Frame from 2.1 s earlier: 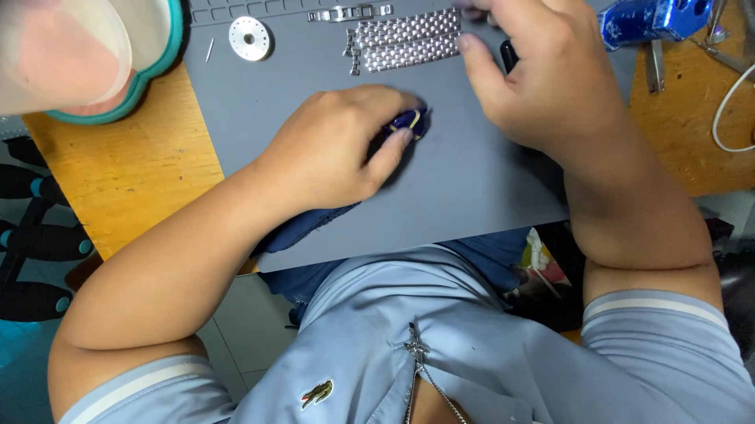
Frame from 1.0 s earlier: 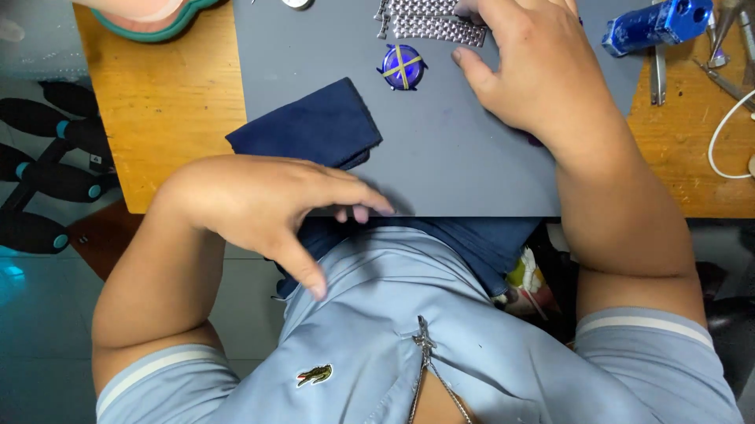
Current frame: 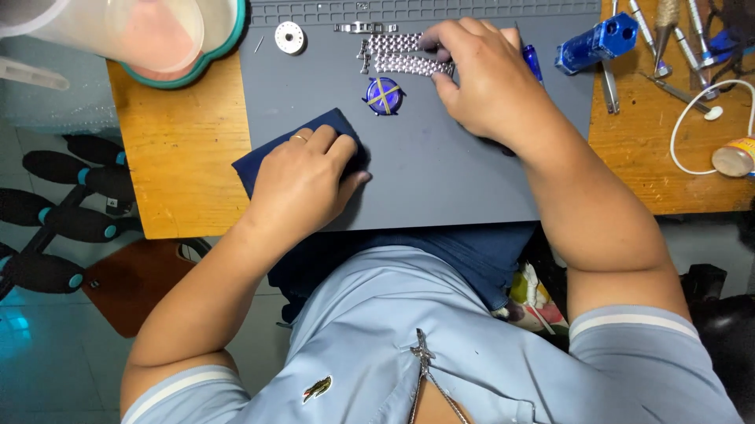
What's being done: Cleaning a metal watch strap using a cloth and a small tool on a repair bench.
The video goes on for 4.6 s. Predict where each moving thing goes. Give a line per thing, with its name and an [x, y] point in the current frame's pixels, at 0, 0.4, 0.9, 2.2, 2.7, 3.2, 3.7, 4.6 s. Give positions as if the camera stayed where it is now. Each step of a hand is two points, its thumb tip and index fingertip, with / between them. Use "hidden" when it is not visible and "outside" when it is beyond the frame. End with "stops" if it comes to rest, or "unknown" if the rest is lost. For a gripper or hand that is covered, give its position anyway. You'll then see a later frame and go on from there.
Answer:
navy blue cloth: [295, 147] [328, 161] [385, 83] [325, 119] [363, 86] [367, 113] [372, 118] [365, 114]
silver metal watch strap half: [413, 66] [428, 67] [403, 98] hidden [382, 0] [387, 40] [391, 51] hidden
blue watch case with crossed rubber band: [383, 95] [383, 95] hidden [386, 93] [405, 72] [429, 46] [413, 29] [413, 29]
left hand: [365, 175]/[340, 159] [319, 109]/[307, 125] [337, 111]/[372, 109] [288, 49]/[291, 15] [365, 15]/[385, 35] [381, 47]/[382, 68] [391, 49]/[398, 70] [368, 31]/[379, 69]
right hand: [437, 77]/[423, 47] [429, 73]/[433, 72] [406, 112]/[412, 113] [407, 118]/[396, 78] [390, 119]/[388, 83] [424, 66]/[419, 32] [408, 78]/[401, 84] [419, 71]/[420, 73]

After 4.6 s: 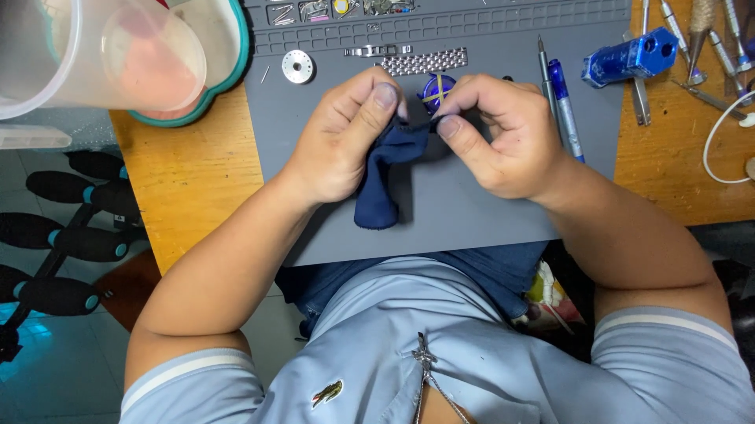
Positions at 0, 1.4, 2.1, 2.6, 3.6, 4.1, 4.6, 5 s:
navy blue cloth: [387, 168] [414, 161] [418, 145] [412, 161] [416, 147] [420, 143] [420, 153] [424, 150]
left hand: [391, 91]/[399, 121] [415, 121]/[434, 80] [416, 117]/[400, 138] [423, 135]/[408, 146] [412, 125]/[426, 123] [415, 129]/[413, 132] [423, 135]/[420, 135] [424, 137]/[417, 150]
right hand: [442, 119]/[443, 119] [441, 121]/[450, 112] [449, 98]/[439, 83] [441, 118]/[430, 98] [440, 121]/[428, 95] [448, 104]/[452, 101] [443, 116]/[445, 119] [445, 119]/[446, 122]

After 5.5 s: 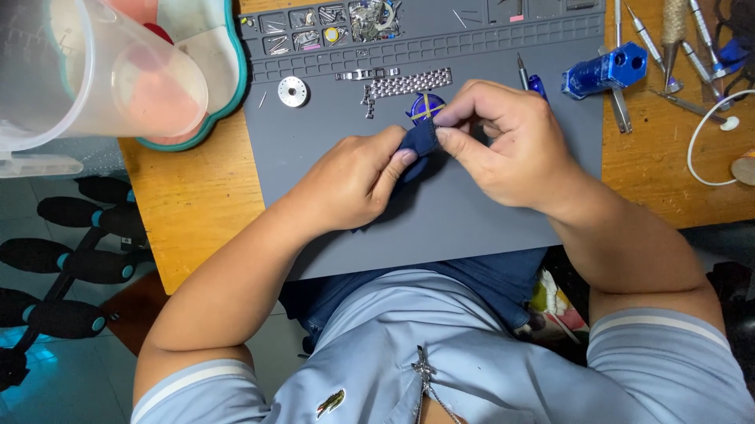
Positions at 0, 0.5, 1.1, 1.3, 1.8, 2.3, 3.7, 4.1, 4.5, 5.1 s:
navy blue cloth: [415, 159] [414, 160] [403, 193] [403, 190] [419, 148] [391, 143] [416, 180] [376, 104] [424, 166] [430, 171]
silver metal watch strap half: hidden hidden hidden hidden [438, 119] [475, 64] [442, 124] [524, 41] [415, 177] [441, 128]
left hand: [410, 150]/[400, 165] [410, 150]/[400, 165] [411, 161]/[417, 150] [410, 159]/[413, 154] [411, 153]/[396, 160] [383, 119]/[372, 143] [412, 160]/[395, 172] [324, 84]/[364, 90] [393, 138]/[439, 131] [420, 156]/[413, 172]
right hand: [437, 127]/[438, 127] [436, 122]/[434, 118] [426, 146]/[425, 149] [426, 145]/[427, 147] [441, 122]/[449, 113] [532, 38]/[538, 35] [459, 100]/[463, 94] [513, 79]/[507, 82] [436, 144]/[447, 141] [451, 111]/[452, 107]

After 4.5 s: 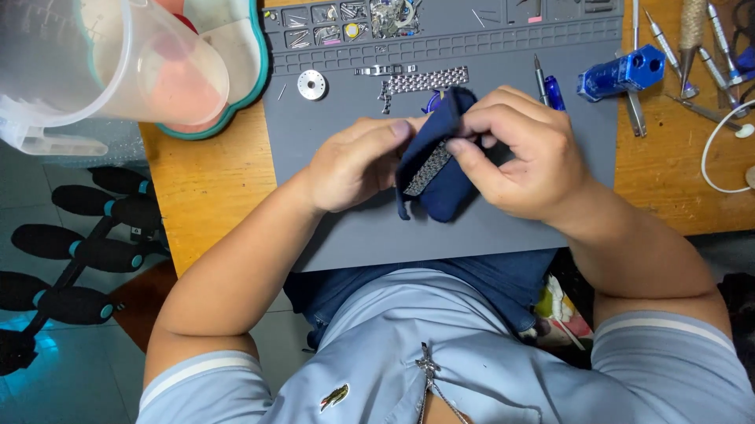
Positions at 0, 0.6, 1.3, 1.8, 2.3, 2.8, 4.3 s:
navy blue cloth: [439, 159] [444, 163] [413, 100] [430, 179] [434, 145] [407, 85] [405, 89]
silver metal watch strap half: [429, 168] [457, 121] [454, 169] [459, 140] [464, 112] [455, 148] [450, 167]
left hand: [409, 129]/[454, 125] [435, 148]/[427, 164] [369, 107]/[371, 151] [436, 149]/[429, 171] [430, 151]/[422, 161] [376, 120]/[365, 149] [386, 103]/[420, 113]
right hand: [452, 137]/[463, 134] [468, 104]/[469, 101] [475, 125]/[477, 128] [449, 135]/[442, 137] [481, 95]/[482, 88] [484, 118]/[484, 118] [467, 121]/[472, 121]

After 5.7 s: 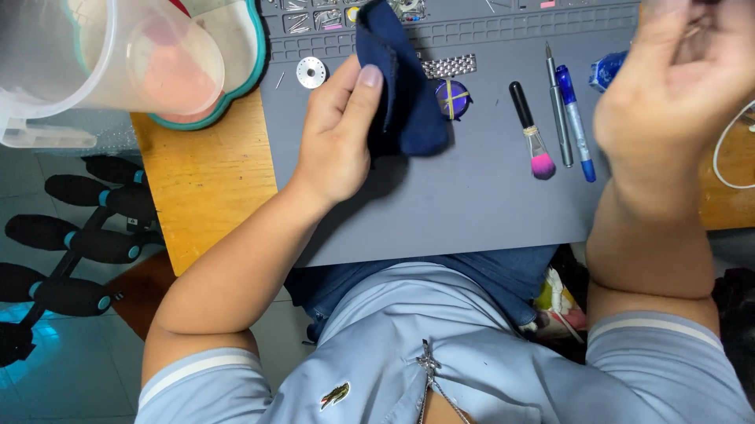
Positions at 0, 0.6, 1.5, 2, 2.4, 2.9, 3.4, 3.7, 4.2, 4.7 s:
navy blue cloth: [401, 88] [444, 166] [444, 173] [407, 84] [454, 143] [418, 74] [414, 72] [416, 80] [330, 52] [412, 93]
silver metal watch strap half: hidden hidden [467, 138] [533, 49] [439, 178] [412, 128] [420, 129] [420, 124] [431, 109] [440, 113]
left hand: [374, 74]/[382, 104] [444, 150]/[445, 165] [442, 157]/[434, 172] [398, 94]/[415, 70] [433, 156]/[419, 183] [405, 98]/[426, 87] [403, 103]/[427, 75] [392, 93]/[408, 106] [264, 30]/[299, 16] [422, 151]/[430, 128]

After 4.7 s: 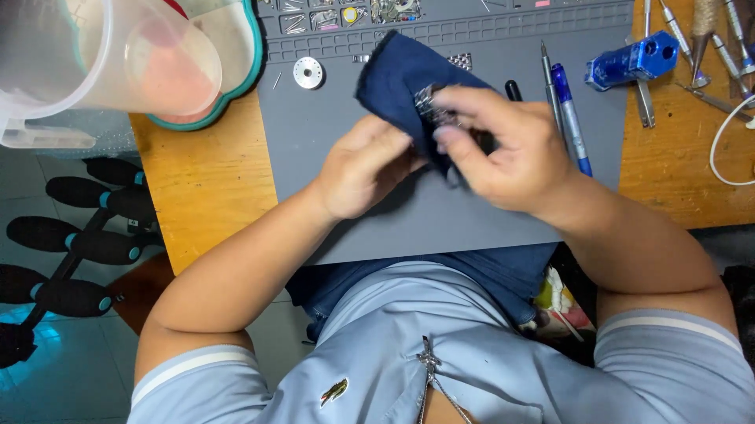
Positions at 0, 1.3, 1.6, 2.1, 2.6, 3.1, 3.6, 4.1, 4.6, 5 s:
navy blue cloth: [407, 92] [363, 57] [432, 141] [428, 121] [391, 97] [354, 57] [430, 143] [405, 120] [383, 106] [366, 62]
silver metal watch strap half: [434, 112] [510, 63] [475, 75] [450, 133] [431, 121] [523, 59] [458, 97] [441, 139] [427, 113] [558, 33]
left hand: [418, 150]/[425, 127] [339, 51]/[363, 44] [395, 135]/[392, 149] [417, 122]/[448, 120] [409, 107]/[414, 97] [312, 34]/[334, 17] [400, 128]/[430, 124] [426, 127]/[434, 114] [395, 86]/[407, 80] [327, 43]/[352, 18]
right hand: [448, 124]/[444, 92] [503, 69]/[537, 8] [478, 103]/[497, 55] [450, 136]/[443, 104] [442, 131]/[430, 90] [531, 83]/[538, 45] [469, 125]/[463, 79] [438, 142]/[428, 105] [455, 128]/[442, 95] [560, 69]/[596, 13]

